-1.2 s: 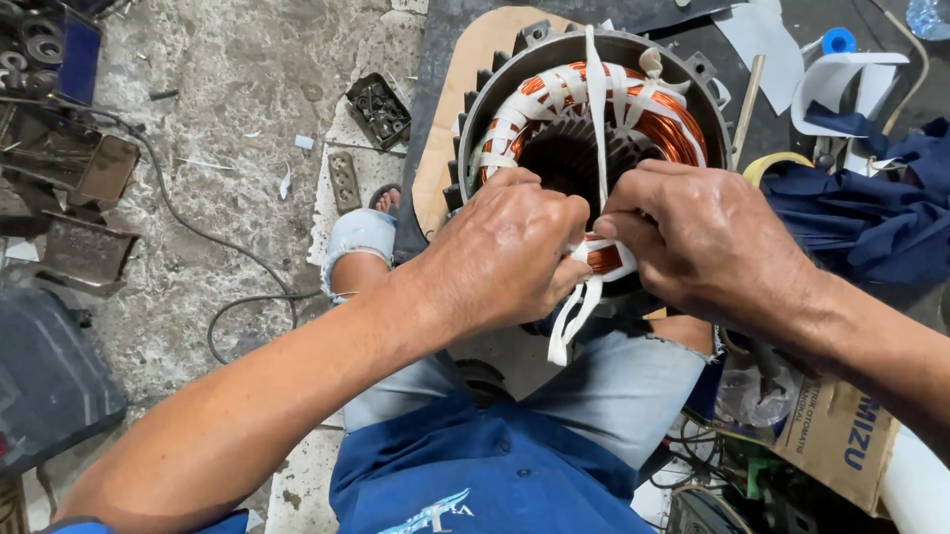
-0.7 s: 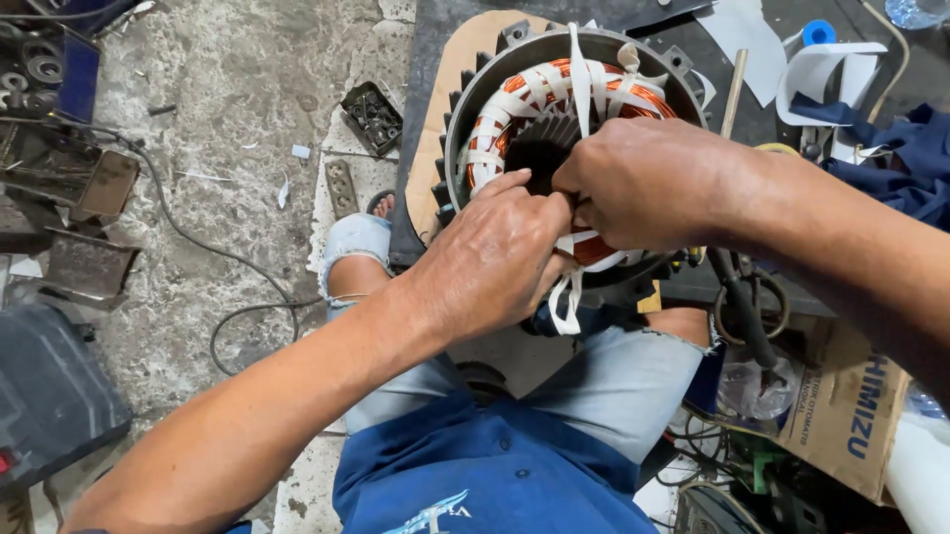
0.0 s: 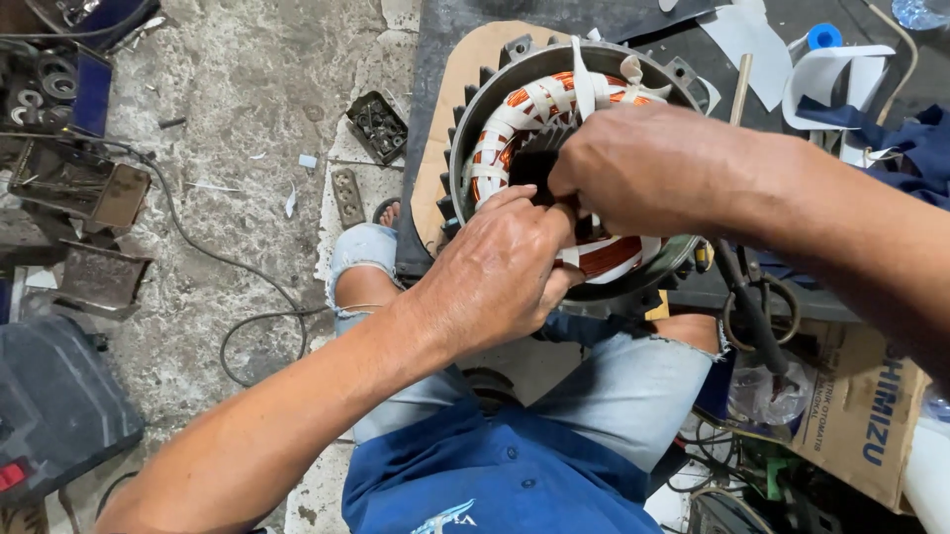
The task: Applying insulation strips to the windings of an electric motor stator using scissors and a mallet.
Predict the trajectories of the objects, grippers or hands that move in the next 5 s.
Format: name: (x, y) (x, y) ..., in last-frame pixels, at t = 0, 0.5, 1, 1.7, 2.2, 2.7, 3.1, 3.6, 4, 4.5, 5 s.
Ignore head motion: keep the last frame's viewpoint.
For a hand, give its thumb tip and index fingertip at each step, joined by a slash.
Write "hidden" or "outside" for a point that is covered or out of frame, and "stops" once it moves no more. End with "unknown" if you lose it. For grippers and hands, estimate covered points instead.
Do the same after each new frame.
white cloth insulation strip: (572, 249) (597, 184) (596, 142) (624, 133) (634, 139) (639, 118) (606, 123) (611, 118) (618, 108) (603, 100) (660, 401)
yellow-faced mallet with black handle: (738, 289) (738, 289) (738, 289) (738, 289) (738, 289) (738, 289) (746, 271) (785, 276) (845, 417) (706, 302) (722, 208)
left hand: (561, 268)/(556, 245) (573, 271)/(556, 257) (575, 252)/(557, 245) (606, 162)/(596, 175) (624, 174)/(613, 182) (628, 142)/(614, 158) (615, 126)/(596, 124) (608, 102)/(594, 118) (605, 92)/(602, 104) (590, 91)/(579, 100) (650, 398)/(641, 402)
right hand: (591, 194)/(591, 209) (641, 134)/(644, 140) (623, 77)/(628, 93) (654, 119)/(654, 72) (685, 158)/(688, 82) (757, 102)/(772, 81) (750, 289)/(764, 287) (819, 336)/(811, 270) (790, 412)/(771, 369) (789, 346)/(745, 286) (771, 369)/(696, 287)

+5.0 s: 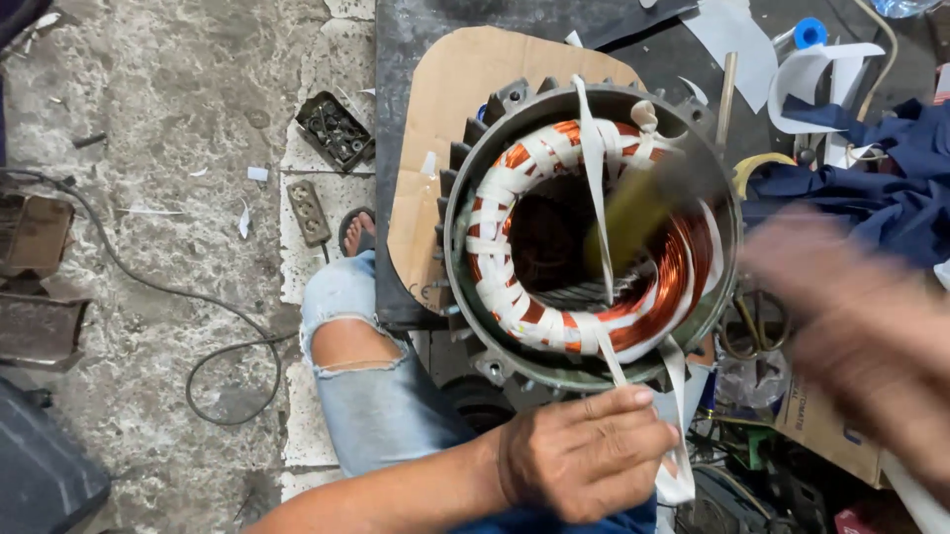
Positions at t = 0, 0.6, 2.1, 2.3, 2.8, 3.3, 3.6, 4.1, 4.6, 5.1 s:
white cloth insulation strip: (671, 463) (658, 446) (677, 290) (684, 231) (692, 251) (667, 218) (687, 239) (696, 390) (641, 420) (621, 413)
yellow-faced mallet with black handle: (712, 230) (650, 256) (747, 265) (752, 307) (752, 307) (752, 307) (752, 307) (752, 307) (752, 307) hidden
left hand: (660, 460)/(650, 465) (638, 445)/(642, 447) (677, 294)/(685, 310) (664, 230)/(660, 252) (681, 271)/(690, 274) (614, 310)/(617, 282) (602, 301)/(585, 319) (589, 327)/(573, 341) (602, 328)/(583, 327) (600, 347)/(576, 344)
right hand: (778, 403)/(692, 317) (740, 352)/(682, 267) (757, 281)/(758, 238) (769, 267)/(786, 243) (631, 297)/(625, 290) (630, 257)/(631, 251) (645, 272)/(652, 272) (671, 393)/(669, 385) (654, 403)/(630, 393) (671, 348)/(639, 307)

